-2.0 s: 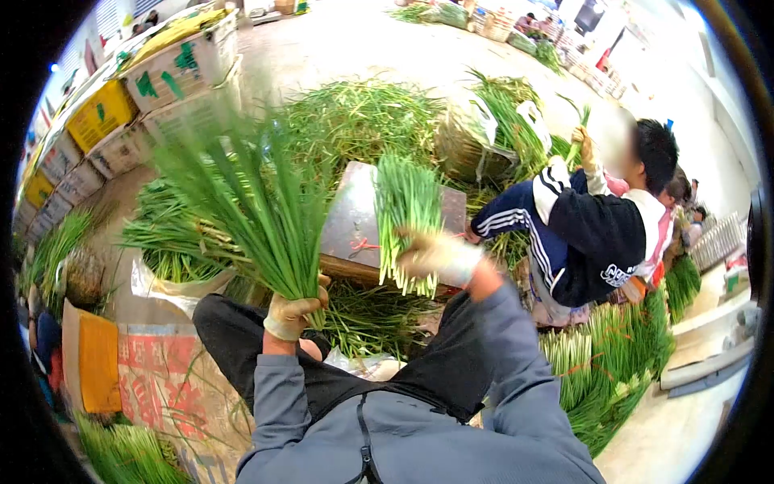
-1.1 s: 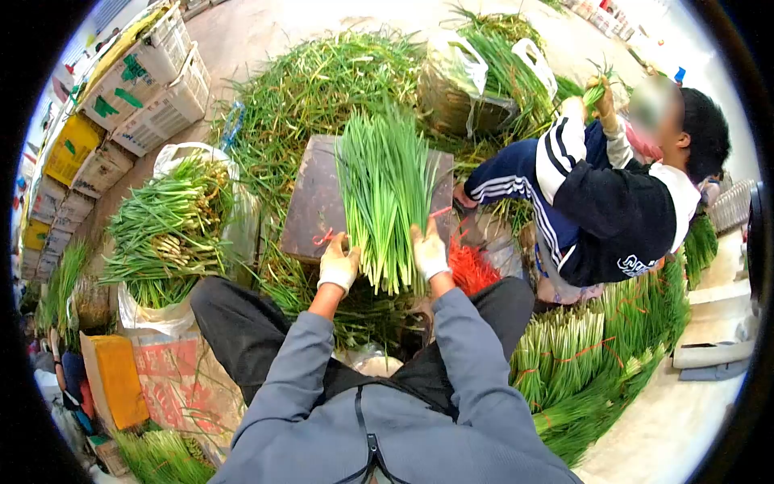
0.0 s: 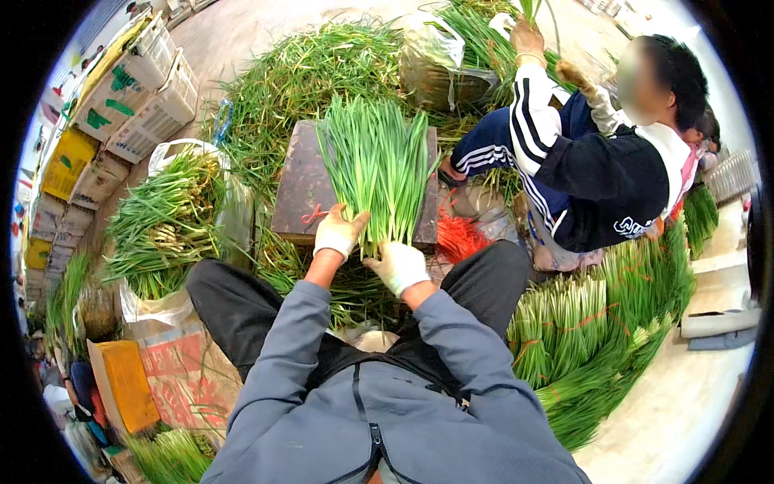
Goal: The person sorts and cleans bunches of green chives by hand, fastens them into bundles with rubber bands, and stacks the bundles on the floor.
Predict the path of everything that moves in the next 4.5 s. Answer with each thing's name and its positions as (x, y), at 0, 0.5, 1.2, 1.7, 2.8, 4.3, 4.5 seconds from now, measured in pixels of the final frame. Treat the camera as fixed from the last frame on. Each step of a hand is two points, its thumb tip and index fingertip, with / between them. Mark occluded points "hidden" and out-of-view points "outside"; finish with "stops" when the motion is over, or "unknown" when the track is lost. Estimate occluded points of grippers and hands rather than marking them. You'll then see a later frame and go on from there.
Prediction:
single chive stalk: hidden hidden hidden hidden (394, 285) (384, 289) (375, 429)
left hand: (366, 216)/(341, 208) (369, 228)/(349, 214) (373, 230)/(346, 205) (368, 225)/(347, 208) (406, 223)/(364, 182) unknown
right hand: (368, 262)/(384, 257) (375, 243)/(383, 241) (391, 271)/(389, 273) (420, 235)/(426, 237) (400, 256)/(400, 259) (376, 353)/(376, 345) outside

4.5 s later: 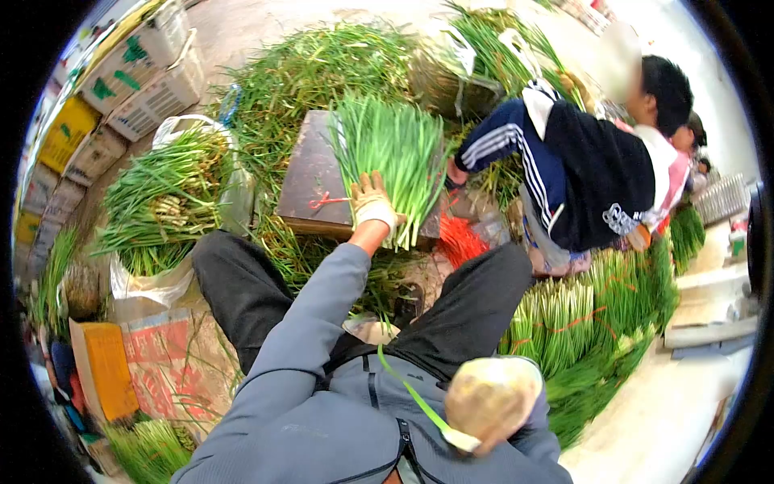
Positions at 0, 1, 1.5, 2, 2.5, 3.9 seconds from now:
bunch of long green chives: hidden (133, 190) (138, 179) (104, 152) (135, 180) (209, 215)
left hand: (404, 217)/(373, 171) (166, 213)/(163, 210) (155, 210)/(146, 202) (142, 195)/(144, 184) (145, 195)/(162, 187) (207, 256)/(227, 208)
right hand: (486, 454)/(475, 449) (176, 194)/(170, 141) (176, 174)/(176, 156) (132, 153)/(137, 141) (160, 193)/(162, 183) (303, 285)/(286, 264)

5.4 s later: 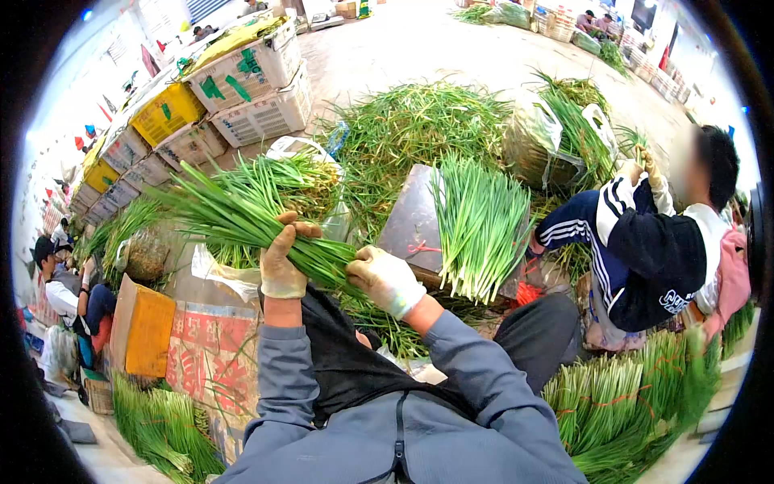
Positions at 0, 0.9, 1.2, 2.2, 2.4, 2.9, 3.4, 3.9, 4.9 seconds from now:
bunch of long green chives: (260, 227) (289, 257) (288, 256) (282, 252) (280, 253) (279, 255) (258, 244) (222, 256) (293, 242)
left hand: (287, 228)/(290, 215) (250, 227)/(260, 213) (248, 221)/(258, 209) (252, 224)/(259, 224) (253, 226)/(261, 224) (232, 236)/(241, 233) (206, 238)/(215, 233) (192, 242)/(199, 238) (296, 229)/(299, 216)
right hand: (359, 277)/(354, 266) (387, 291)/(382, 270) (385, 300)/(382, 293) (384, 288)/(382, 293) (387, 286)/(383, 292) (426, 285)/(421, 290) (339, 300)/(351, 283) (397, 325)/(401, 301) (403, 331)/(407, 341)

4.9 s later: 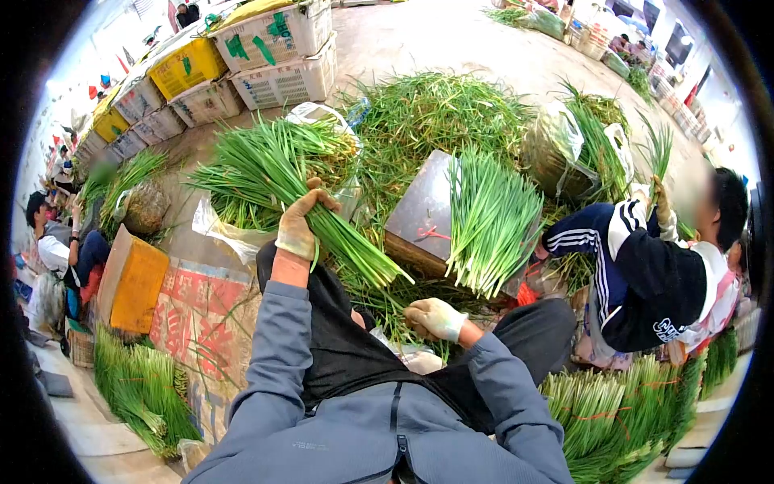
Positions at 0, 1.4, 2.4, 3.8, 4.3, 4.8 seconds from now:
bunch of long green chives: (308, 206) (386, 200) (444, 184) (326, 198) (320, 197) (330, 193)
left hand: (314, 192)/(318, 180) (393, 251)/(391, 256) (388, 279)/(391, 279) (338, 189)/(341, 180) (334, 193)/(339, 183) (354, 206)/(354, 198)
right hand: (407, 314)/(408, 324) (390, 270)/(399, 242) (432, 247)/(438, 232) (391, 260)/(399, 251) (414, 252)/(411, 249) (425, 286)/(422, 280)

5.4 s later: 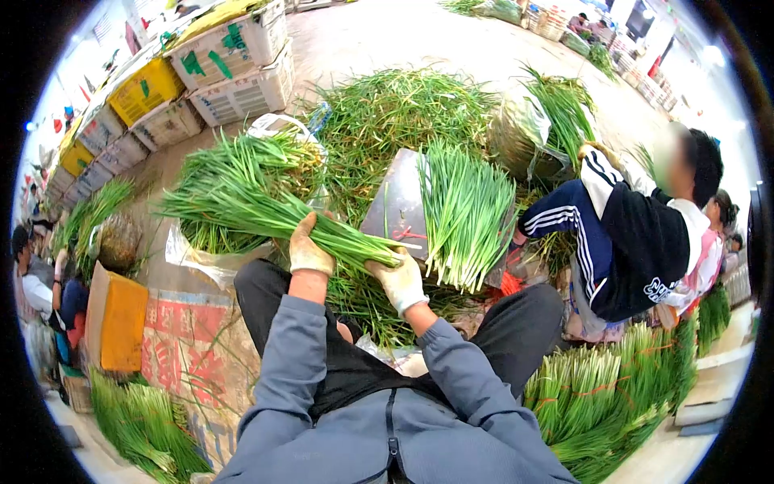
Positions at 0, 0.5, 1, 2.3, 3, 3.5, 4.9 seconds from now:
bunch of long green chives: (290, 220) (277, 223) (282, 221) (280, 219) (287, 223) (291, 229) (274, 233)
left hand: (308, 213)/(312, 212) (273, 206)/(283, 204) (279, 208)/(287, 204) (275, 208)/(282, 204) (273, 204)/(286, 190) (259, 209)/(266, 195) (264, 220)/(267, 210)
right hand: (368, 261)/(374, 247) (406, 291)/(405, 283) (375, 246)/(381, 243) (429, 233)/(424, 231) (414, 256)/(413, 243) (466, 244)/(463, 241) (365, 293)/(364, 278)

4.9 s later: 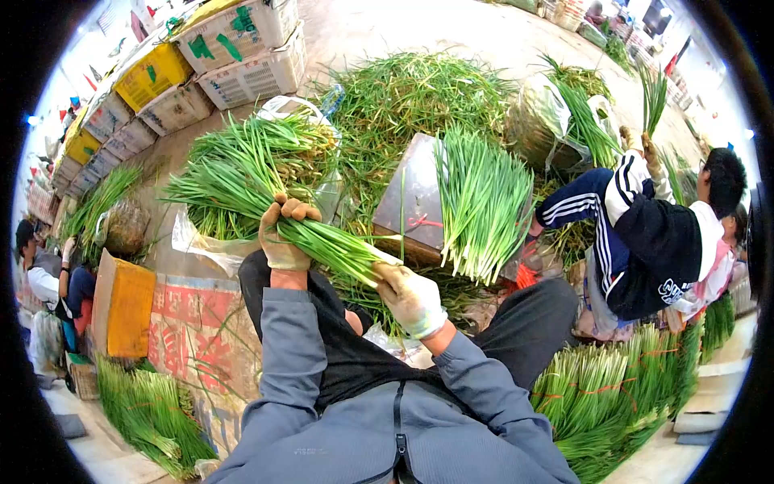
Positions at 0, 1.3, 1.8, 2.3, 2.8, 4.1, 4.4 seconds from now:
left hand: (274, 207)/(278, 196) (257, 212)/(259, 197) (254, 207)/(261, 192) (265, 206)/(273, 190) (274, 207)/(282, 188) (291, 196)/(297, 184) (304, 197)/(305, 191)
right hand: (380, 285)/(379, 269) (389, 295)/(392, 288) (381, 279)/(381, 267) (396, 254)/(394, 251) (354, 272)/(351, 255) (368, 242)/(374, 211) (367, 265)/(374, 245)

